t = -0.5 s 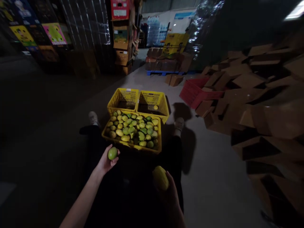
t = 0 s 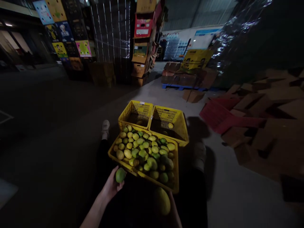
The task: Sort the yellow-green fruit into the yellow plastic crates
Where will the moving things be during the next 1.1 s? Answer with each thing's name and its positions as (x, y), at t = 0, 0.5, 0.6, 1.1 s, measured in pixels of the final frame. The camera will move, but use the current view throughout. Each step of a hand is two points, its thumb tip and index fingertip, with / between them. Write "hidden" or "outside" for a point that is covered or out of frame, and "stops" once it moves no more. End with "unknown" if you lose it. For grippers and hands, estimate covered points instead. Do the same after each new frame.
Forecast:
small dark green fruit: (121, 175) (136, 155) stops
large yellow fruit: (163, 197) (153, 165) stops
left hand: (119, 167)/(124, 173) (135, 147)/(138, 149) (137, 147)/(140, 149) (139, 145)/(142, 155)

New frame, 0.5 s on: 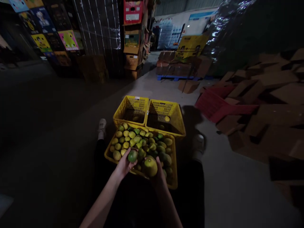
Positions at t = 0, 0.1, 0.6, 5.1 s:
small dark green fruit: (133, 156) (134, 155) (134, 157) (123, 169)
left hand: (131, 148)/(135, 150) (133, 148)/(136, 150) (134, 146)/(138, 156) (127, 156)/(130, 159)
right hand: (156, 155)/(147, 158) (156, 154)/(147, 158) (154, 155)/(144, 160) (152, 161)/(149, 159)

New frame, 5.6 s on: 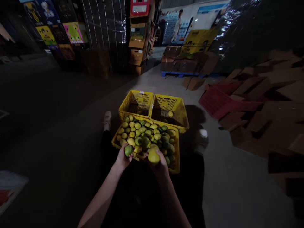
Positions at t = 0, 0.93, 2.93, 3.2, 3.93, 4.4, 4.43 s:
small dark green fruit: (128, 150) (140, 149) (141, 107) stops
large yellow fruit: (154, 156) (155, 159) hidden (158, 186) (165, 115) stops
left hand: (129, 144)/(131, 145) (140, 140)/(144, 144) (144, 127)/(146, 130) (138, 156)/(138, 147) (134, 164)/(136, 151) stops

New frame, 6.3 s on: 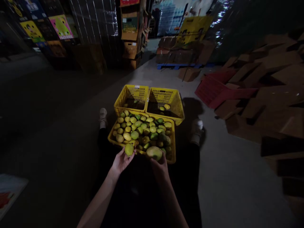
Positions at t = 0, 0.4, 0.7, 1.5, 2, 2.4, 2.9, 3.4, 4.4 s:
small yellow-green fruit: (129, 149) (128, 147) (127, 147) (133, 154) (134, 154) (133, 152) (132, 147) (136, 160) (137, 156)
large oval pale green fruit: (154, 153) (149, 148) (147, 149) (152, 158) (150, 156) (149, 156) (148, 156) (150, 155) (149, 159)
left hand: (126, 147)/(131, 143) (125, 144)/(130, 140) (124, 144)/(131, 139) (130, 147)/(138, 147) (132, 148)/(140, 148) (133, 142)/(140, 148) (130, 142)/(137, 141) (138, 162)/(137, 156) (141, 164)/(137, 148)
right hand: (150, 159)/(157, 150) (147, 151)/(150, 144) (146, 153)/(150, 145) (151, 165)/(152, 152) (151, 160)/(149, 151) unknown

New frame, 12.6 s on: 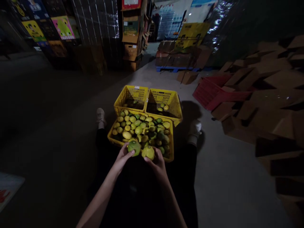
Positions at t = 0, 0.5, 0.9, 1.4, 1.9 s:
round green fruit: (134, 148) (138, 148) (137, 150) (133, 153) (145, 154)
oblong yellow fruit: (148, 153) (150, 151) (151, 152) (141, 146) (133, 144)
left hand: (135, 151)/(134, 144) (134, 144)/(137, 143) (132, 141)/(137, 143) (130, 145)/(133, 143) (139, 147)/(133, 138)
right hand: (145, 156)/(150, 148) (154, 150)/(150, 146) (156, 148)/(150, 143) (140, 152)/(138, 142) (140, 158)/(148, 147)

